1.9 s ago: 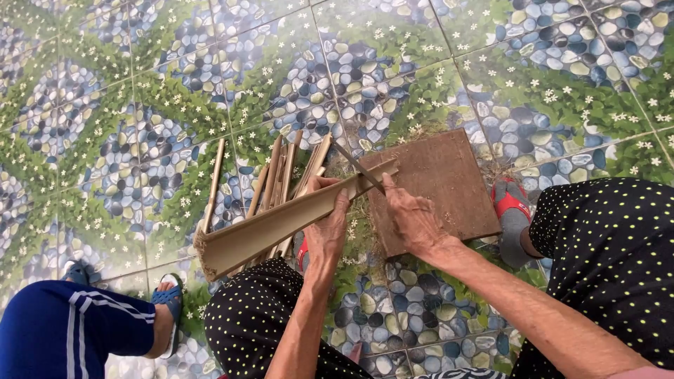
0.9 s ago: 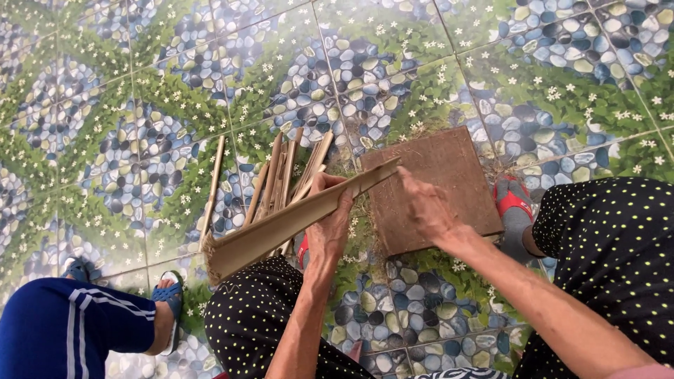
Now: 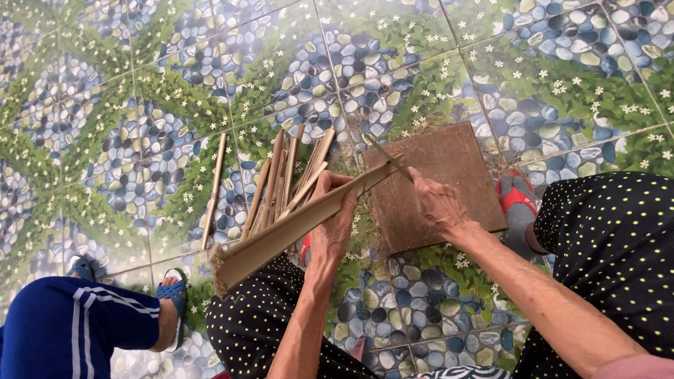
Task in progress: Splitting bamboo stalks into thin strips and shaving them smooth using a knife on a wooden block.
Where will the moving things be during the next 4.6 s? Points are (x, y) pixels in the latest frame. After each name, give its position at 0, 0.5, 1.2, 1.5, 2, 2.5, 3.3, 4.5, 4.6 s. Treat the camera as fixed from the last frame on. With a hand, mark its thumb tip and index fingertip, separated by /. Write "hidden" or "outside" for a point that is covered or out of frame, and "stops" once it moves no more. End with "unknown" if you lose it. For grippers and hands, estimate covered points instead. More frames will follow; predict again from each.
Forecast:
wide split bamboo piece: (307, 218) (309, 218) (311, 222) (288, 201) (294, 186) (303, 189) (380, 262) (365, 248) (364, 245)
knife with orange wooden handle: (408, 176) (415, 172) (411, 164) (415, 153) (482, 154) (505, 133) (511, 108) (451, 153) (440, 173)
left hand: (356, 188)/(353, 183) (359, 187)/(356, 184) (358, 190)/(356, 189) (341, 182)/(333, 178) (303, 178)/(302, 173) (323, 185)/(320, 171) (396, 242)/(409, 196) (381, 221)/(384, 187) (377, 218)/(380, 186)
right hand: (425, 192)/(411, 167) (431, 190)/(421, 161) (423, 185)/(418, 150) (409, 157)/(410, 149) (467, 141)/(471, 145) (491, 106)/(489, 120) (482, 91)/(490, 103) (426, 146)/(437, 165) (418, 162)/(430, 179)

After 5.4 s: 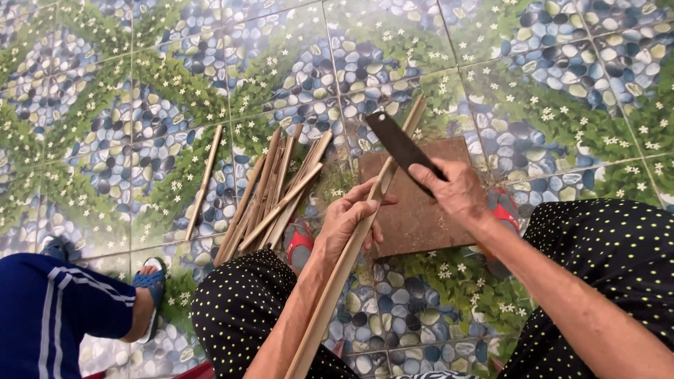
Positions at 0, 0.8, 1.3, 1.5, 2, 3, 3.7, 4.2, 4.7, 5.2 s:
wide split bamboo piece: (356, 240) (357, 236) (370, 244) (370, 237) (362, 234) (367, 233) (361, 222) (358, 225) (360, 218) (374, 226)
knife with orange wooden handle: (427, 177) (408, 186) (464, 146) (443, 160) (407, 193) (428, 162) (434, 154) (430, 167) (434, 161) (451, 153)
left hand: (372, 205)/(379, 180) (375, 206)/(372, 178) (394, 226)/(390, 179) (390, 224)/(384, 177) (381, 216)/(369, 180) (392, 222)/(378, 176) (382, 212)/(370, 166) (379, 216)/(365, 170) (381, 212)/(369, 167) (395, 215)/(390, 175)
right hand: (407, 167)/(419, 188) (392, 187)/(406, 202) (445, 130)/(455, 154) (425, 147)/(439, 173) (389, 192)/(404, 211) (408, 159)/(421, 176) (416, 151)/(428, 170) (411, 161)/(424, 183) (415, 153)/(429, 177) (432, 140)/(441, 163)

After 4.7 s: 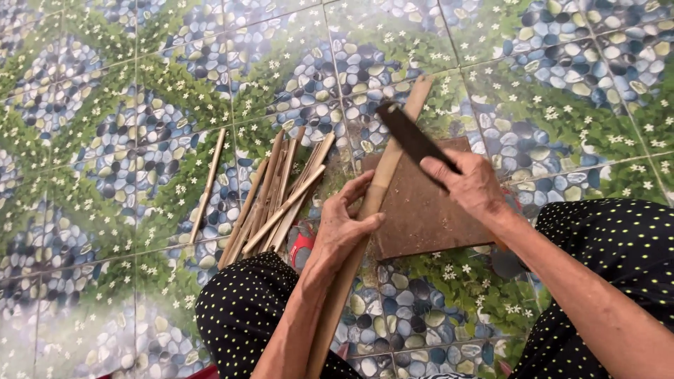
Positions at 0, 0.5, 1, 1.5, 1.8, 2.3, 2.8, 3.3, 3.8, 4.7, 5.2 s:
wide split bamboo piece: (364, 224) (378, 232) (372, 230) (370, 235) (367, 232) (365, 234) (362, 234) (368, 236) (365, 235) (393, 246) (387, 232)
knife with orange wooden handle: (438, 166) (455, 158) (424, 179) (449, 161) (419, 174) (429, 180) (420, 190) (434, 172) (405, 202) (439, 188) (464, 172)
left hand: (385, 218)/(373, 173) (399, 220)/(393, 181) (391, 213)/(384, 179) (390, 217)/(390, 186) (383, 209)/(386, 183) (379, 209)/(385, 185) (375, 206)/(379, 182) (384, 210)/(388, 186) (378, 208)/(378, 188) (410, 239)/(397, 185) (425, 244)/(413, 193)
right hand: (419, 159)/(433, 182) (435, 145)/(445, 168) (402, 181)/(422, 197) (431, 148)/(443, 173) (405, 178)/(419, 192) (411, 173)/(422, 190) (402, 180)/(410, 200) (416, 158)/(423, 181) (386, 198)/(397, 213) (419, 165)/(427, 175) (458, 137)/(466, 152)

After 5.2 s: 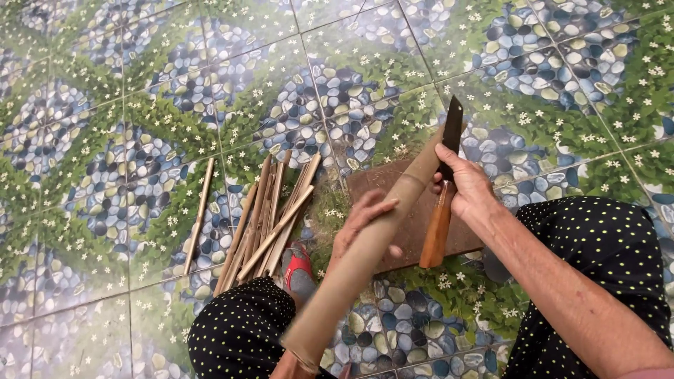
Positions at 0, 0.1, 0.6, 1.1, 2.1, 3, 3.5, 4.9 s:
wide split bamboo piece: (374, 242) (354, 227) (291, 201) (306, 200) (294, 195) (294, 196) (296, 197) (274, 196)
knife with orange wooden handle: (444, 179) (437, 185) (431, 171) (402, 194) (415, 223) (395, 222) (413, 217) (410, 231)
left hand: (408, 251)/(393, 202) (381, 210)/(375, 197) (282, 194)/(288, 196) (289, 193)/(297, 201) (306, 189)/(300, 185) (315, 188)/(313, 184) (328, 200)/(315, 175) (303, 191)/(285, 183)
right hand: (436, 146)/(445, 160) (426, 151)/(432, 164) (406, 163)/(417, 169) (383, 191)/(382, 185) (408, 199)/(409, 205) (378, 197)/(383, 206) (400, 197)/(402, 201) (397, 212)/(400, 220)

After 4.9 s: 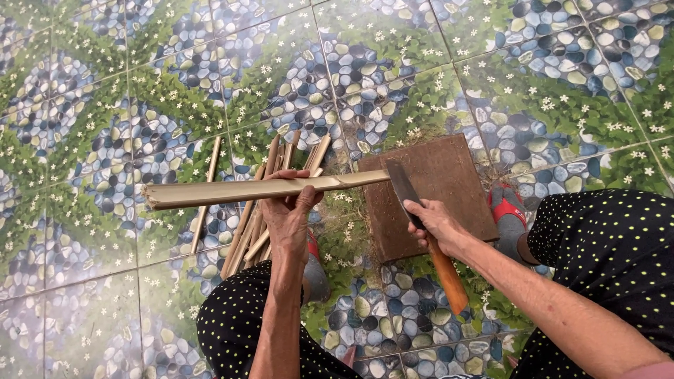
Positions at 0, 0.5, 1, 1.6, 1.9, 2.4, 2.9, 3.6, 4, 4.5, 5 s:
wide split bamboo piece: (279, 188) (280, 187) (280, 186) (315, 193) (315, 194) (315, 193) (308, 198) (312, 196) (300, 194) (282, 194) (282, 187)
knife with orange wooden handle: (420, 224) (403, 229) (402, 237) (406, 223) (407, 225) (408, 220) (432, 214) (391, 233) (439, 192) (461, 170) (467, 166)
left hand: (310, 183)/(292, 174) (313, 180)/(292, 172) (320, 181)/(299, 173) (348, 186)/(328, 178) (346, 186)/(325, 179) (347, 185)/(325, 179) (326, 187)/(312, 193) (326, 185)/(312, 191) (313, 188)/(297, 178) (259, 185)/(247, 182) (232, 192)/(232, 190)
right hand: (408, 204)/(410, 212) (383, 206)/(393, 217) (379, 213)/(389, 225) (387, 198)/(392, 209) (391, 199)/(395, 211) (393, 194)/(395, 205) (425, 191)/(425, 198) (370, 212)/(374, 222) (429, 168)/(428, 174) (448, 151)/(449, 152) (456, 142)/(449, 141)

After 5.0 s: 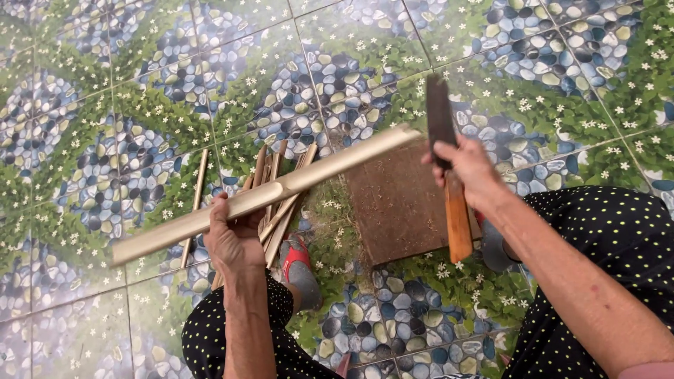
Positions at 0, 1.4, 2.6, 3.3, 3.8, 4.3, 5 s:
wide split bamboo piece: (269, 194) (290, 198) (257, 193) (282, 197) (283, 198) (275, 199) (267, 201)
knife with orange wooden handle: (448, 165) (416, 209) (419, 212) (417, 209) (398, 217) (425, 189) (388, 218)
left hand: (219, 200)/(219, 198) (311, 187)/(309, 185) (276, 186)/(257, 179) (306, 196)/(284, 183) (307, 197)/(286, 183) (299, 199)/(278, 184) (293, 206)/(275, 187)
right hand: (436, 142)/(430, 142) (406, 191)/(404, 194) (410, 204)/(412, 205) (411, 195)/(409, 198) (389, 198)/(389, 203) (422, 201)/(424, 172) (432, 293)/(442, 316)

